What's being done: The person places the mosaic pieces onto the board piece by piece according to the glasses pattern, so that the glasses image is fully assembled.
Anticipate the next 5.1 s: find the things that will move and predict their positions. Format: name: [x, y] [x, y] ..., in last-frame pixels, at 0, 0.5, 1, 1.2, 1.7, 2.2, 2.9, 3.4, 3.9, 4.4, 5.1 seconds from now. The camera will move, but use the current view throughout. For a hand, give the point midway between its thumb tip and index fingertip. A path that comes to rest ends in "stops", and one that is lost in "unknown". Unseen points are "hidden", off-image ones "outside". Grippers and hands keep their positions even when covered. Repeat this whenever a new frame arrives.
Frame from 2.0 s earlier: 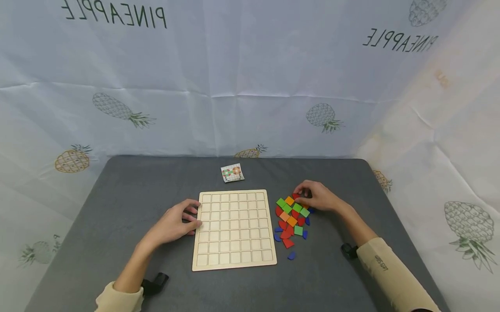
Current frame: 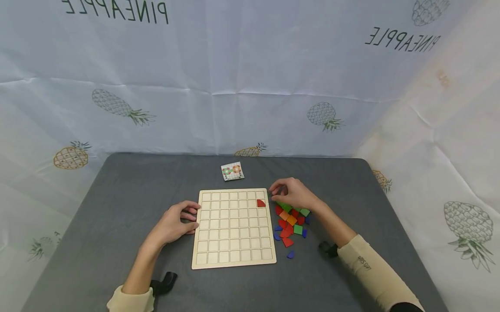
orange square tile: hidden [289, 200] [288, 197] [288, 196] [281, 192] [257, 200] [252, 203] stops
right hand: [272, 198] [291, 201] [291, 199] [292, 199] [284, 196] [260, 203] [254, 206] [273, 205] [278, 212] stops

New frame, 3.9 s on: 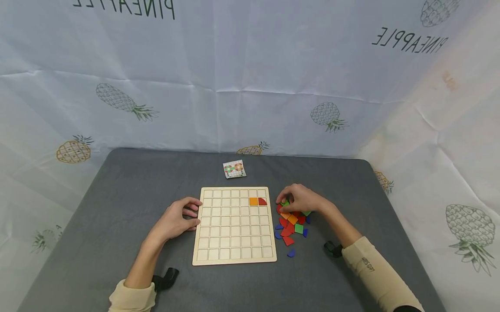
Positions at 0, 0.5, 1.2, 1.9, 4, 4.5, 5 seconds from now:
red quarter-circle tile: [279, 208] [279, 206] [277, 204] [257, 199] [244, 202] stops
right hand: [279, 210] [278, 211] [279, 208] [259, 202] [306, 202] [310, 204] [305, 199]

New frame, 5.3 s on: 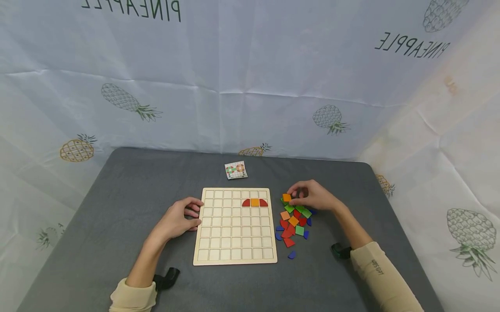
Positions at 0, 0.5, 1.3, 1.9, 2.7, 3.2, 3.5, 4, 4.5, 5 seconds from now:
orange square tile: [287, 198] [259, 210] [246, 211] stops
right hand: [290, 202] [261, 214] [246, 216] [260, 215] [284, 228] [283, 225] [282, 227] stops

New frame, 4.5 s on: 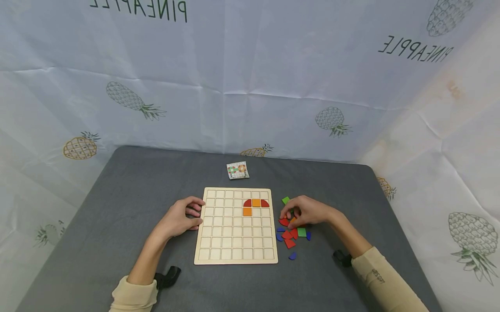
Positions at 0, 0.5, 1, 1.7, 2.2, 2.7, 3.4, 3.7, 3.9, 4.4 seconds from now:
red quarter-circle tile: [284, 222] [282, 222] [282, 221] [259, 216] [248, 220] stops
right hand: [286, 227] [283, 228] [282, 227] [259, 221] [247, 226] [247, 226] [277, 216] [285, 216] [288, 217] [283, 217]

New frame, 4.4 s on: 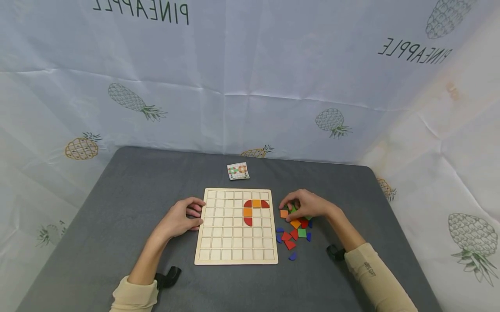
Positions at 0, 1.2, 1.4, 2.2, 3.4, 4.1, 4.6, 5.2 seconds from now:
orange square tile: [284, 213] [282, 214] [275, 214] [257, 221] stops
red quarter-circle tile: [286, 237] [286, 237] [286, 237] [286, 237] [286, 236] [285, 236] [278, 226] [266, 222]
right hand: [284, 218] [282, 219] [274, 220] [258, 226] [289, 240] [287, 240] [278, 230] [266, 225]

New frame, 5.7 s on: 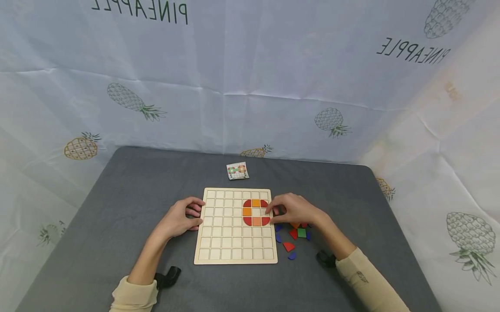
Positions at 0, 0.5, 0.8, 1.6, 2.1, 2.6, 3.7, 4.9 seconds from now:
orange square tile: [295, 224] [295, 224] [295, 223] [292, 221] [289, 218] [268, 212] stops
right hand: [269, 222] [288, 220] [295, 224] [292, 225] [288, 223] [268, 217] [278, 229] [280, 233]

